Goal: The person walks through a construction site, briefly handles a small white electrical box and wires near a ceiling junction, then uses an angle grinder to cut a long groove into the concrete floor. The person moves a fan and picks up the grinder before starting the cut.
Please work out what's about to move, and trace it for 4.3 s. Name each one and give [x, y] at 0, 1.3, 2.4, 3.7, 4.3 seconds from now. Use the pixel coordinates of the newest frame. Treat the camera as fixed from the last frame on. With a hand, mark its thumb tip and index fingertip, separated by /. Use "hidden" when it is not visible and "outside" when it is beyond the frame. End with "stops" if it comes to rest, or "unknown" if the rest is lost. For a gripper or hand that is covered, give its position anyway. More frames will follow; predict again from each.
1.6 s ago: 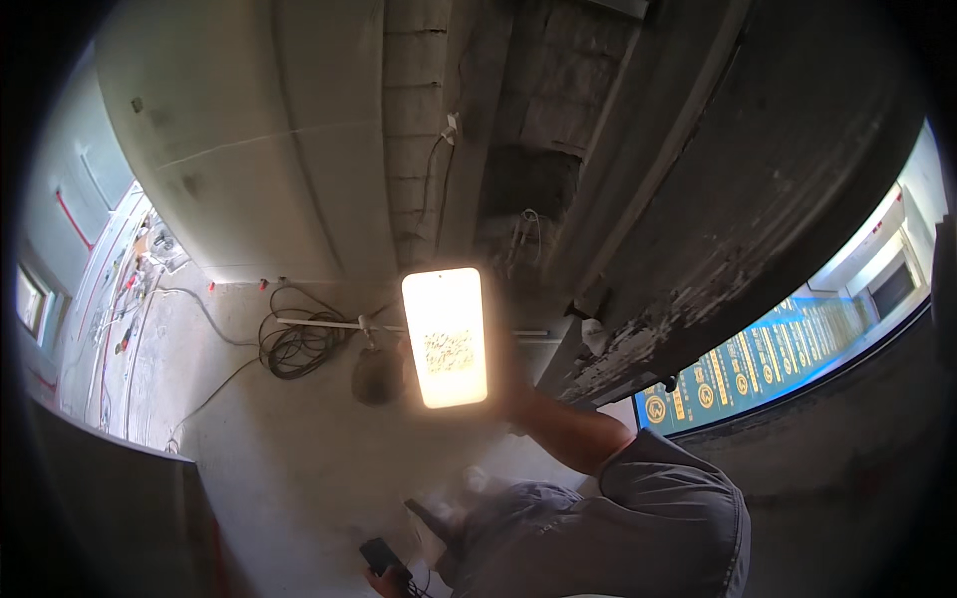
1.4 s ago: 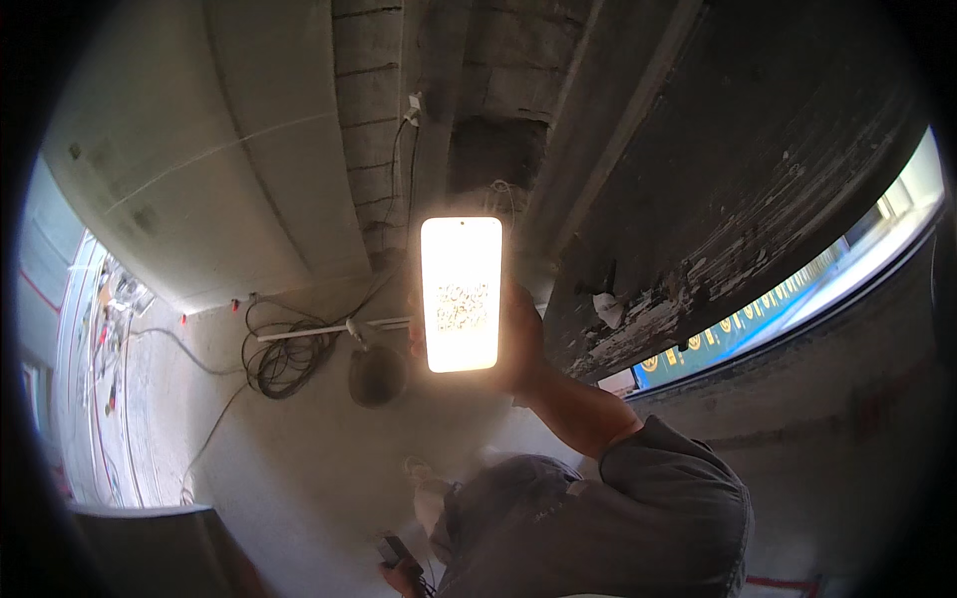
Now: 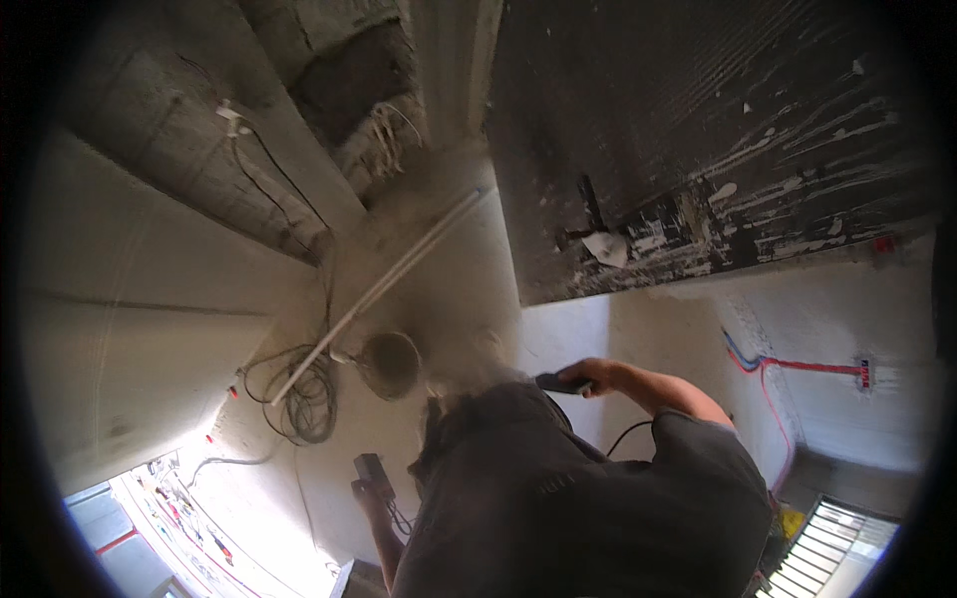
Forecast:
black device with antenna and small display: [374, 477] [309, 159] [275, 86] hidden hidden
white power adapter with cable: hidden hidden hidden [219, 244] [182, 228]
left hand: [364, 476]/[367, 478] [328, 211]/[300, 183] [297, 135]/[276, 130] [230, 240]/[232, 239] [213, 215]/[206, 213]
right hand: [558, 377]/[555, 380] [559, 295]/[562, 281] [304, 113]/[299, 115] unknown

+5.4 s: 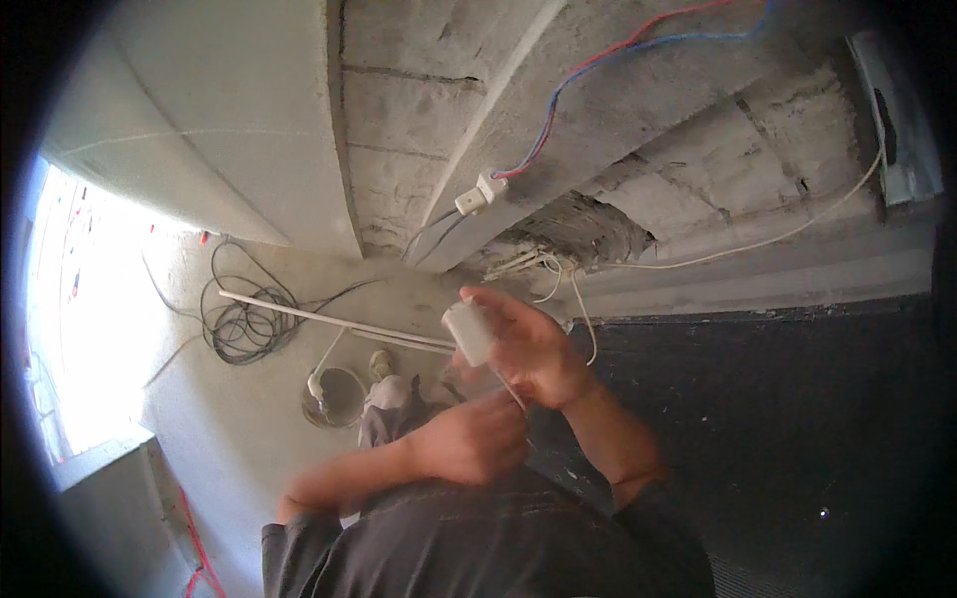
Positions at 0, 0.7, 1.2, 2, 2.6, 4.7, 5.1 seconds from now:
white power adapter with cable: [470, 332] [447, 299] [432, 238] [466, 206] [473, 218] [481, 260] [483, 263]
white socket with red and blue wires: [489, 187] [489, 187] [489, 187] [495, 188] [508, 214] [523, 254] [521, 261]
left hand: [487, 457]/[505, 440] [452, 350]/[421, 289] [441, 253]/[428, 229] [466, 222]/[458, 198] [465, 231]/[465, 206] [492, 283]/[481, 257] [484, 299]/[480, 257]
right hand: [492, 344]/[467, 290] [443, 326]/[459, 285] [501, 230]/[531, 194] [495, 210]/[503, 182] [507, 239]/[508, 196] [525, 247]/[521, 247] [519, 252]/[518, 253]

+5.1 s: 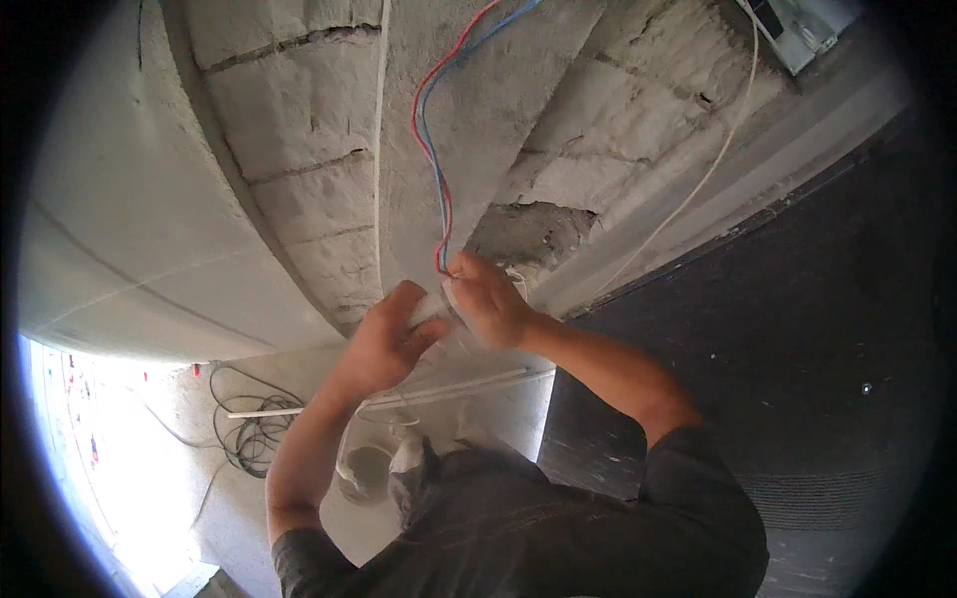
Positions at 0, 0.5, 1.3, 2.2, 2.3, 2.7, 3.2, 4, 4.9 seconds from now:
white power adapter with cable: [428, 308] [417, 332] [420, 334] [415, 337] [416, 335] [410, 318] [395, 282] [387, 278] [417, 280]
white socket with red and blue wires: [452, 295] [449, 308] [451, 310] [444, 322] [445, 321] [430, 299] [413, 266] [420, 258] [427, 258]
left hand: [441, 338]/[424, 303] [437, 369]/[428, 350] [446, 365]/[433, 340] [441, 371]/[431, 361] [444, 367]/[433, 359] [435, 339]/[427, 337] [420, 294]/[400, 290] [402, 300]/[386, 296] [752, 20]/outside
right hand: [452, 286]/[455, 286] [453, 295]/[454, 301] [452, 297]/[453, 303] [442, 310]/[446, 315] [442, 308]/[447, 312] [432, 292]/[436, 298] [406, 269]/[417, 250] [407, 296]/[422, 225] [418, 308]/[420, 236]

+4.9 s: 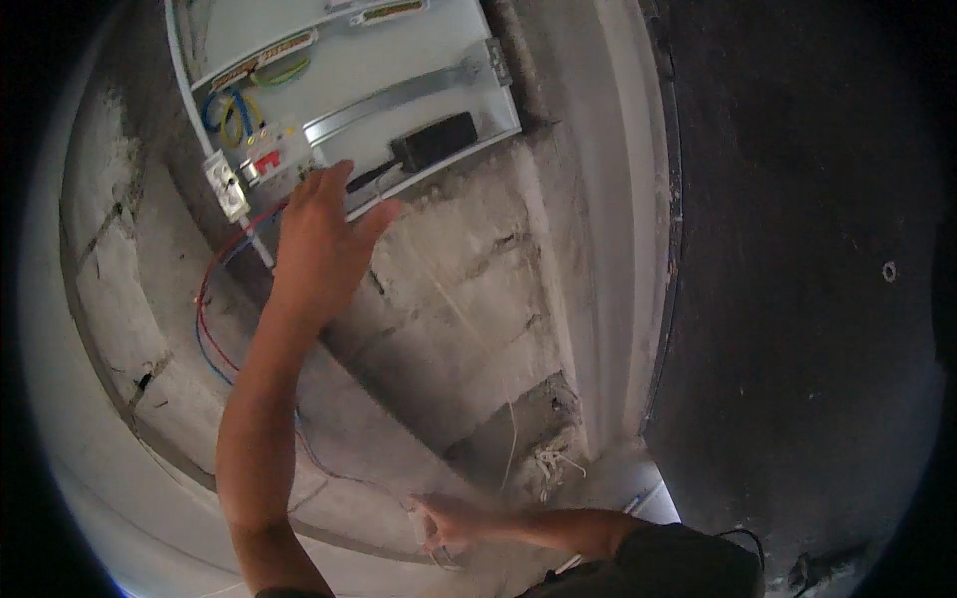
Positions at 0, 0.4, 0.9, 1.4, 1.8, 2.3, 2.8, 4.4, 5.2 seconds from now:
black device with antenna and small display: [435, 141] [436, 139] [442, 132] [448, 127] [451, 123] [446, 131] [445, 137] hidden [458, 124]
white socket with red and blue wires: [420, 513] [426, 517] [432, 514] [430, 515] [432, 513] [428, 511] [425, 505] [414, 494] [407, 502]
left hand: [383, 211]/[344, 171] [403, 158]/[380, 157] [415, 163]/[398, 130] [416, 151]/[407, 111] [410, 151]/[419, 103] [402, 153]/[408, 124] [395, 157]/[393, 133] outside outside
right hand: [429, 549]/[409, 500] [431, 548]/[409, 497] [439, 546]/[413, 495] [440, 547]/[411, 495] [440, 546]/[413, 494] [438, 545]/[413, 497] [435, 539]/[411, 491] [434, 531]/[411, 480] [457, 540]/[447, 497]

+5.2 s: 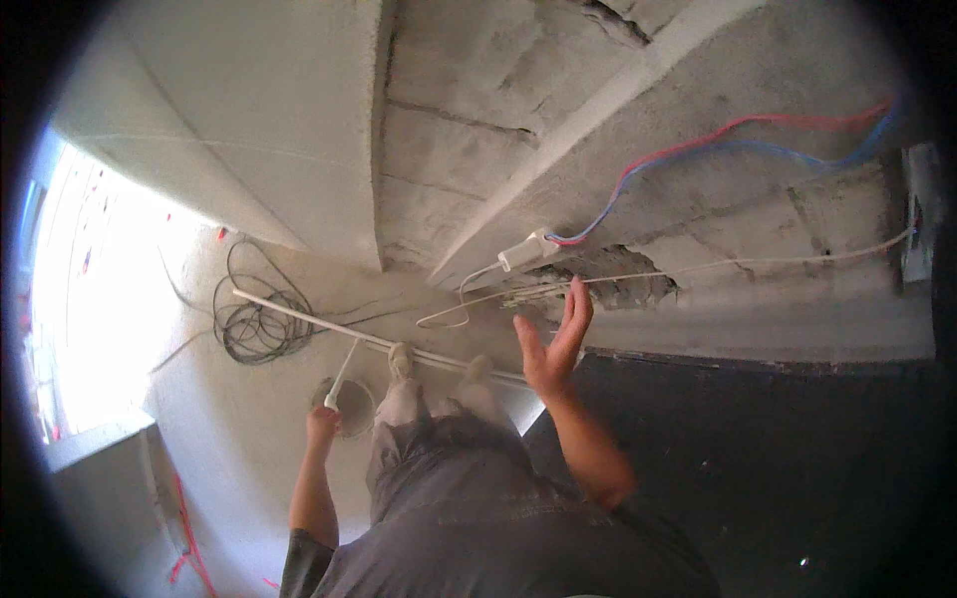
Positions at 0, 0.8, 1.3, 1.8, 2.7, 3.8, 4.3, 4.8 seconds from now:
left hand: [339, 414]/[339, 418] [343, 433]/[340, 436] [338, 452]/[341, 454] [325, 559]/[331, 565] [208, 526]/[212, 528] unknown
right hand: [516, 322]/[573, 285] [475, 450]/[481, 443] [443, 472]/[452, 466] [385, 507]/[385, 492] [223, 420]/[233, 411] [139, 340]/[147, 343] [105, 260]/[107, 263] [77, 261]/[82, 263]

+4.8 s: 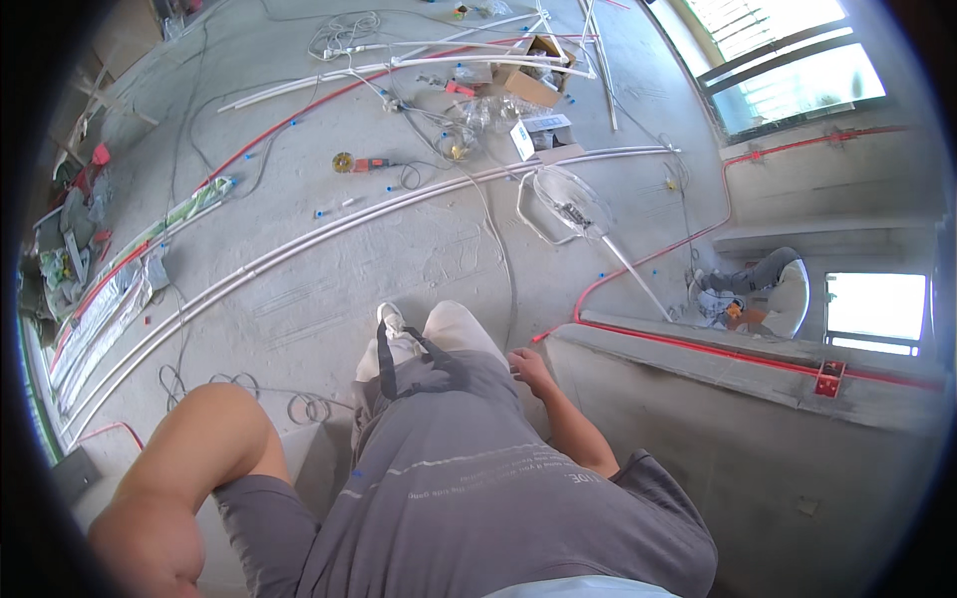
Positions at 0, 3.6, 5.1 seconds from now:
right hand: [510, 355]/[507, 357] [202, 193]/[202, 193] [190, 314]/[193, 313]

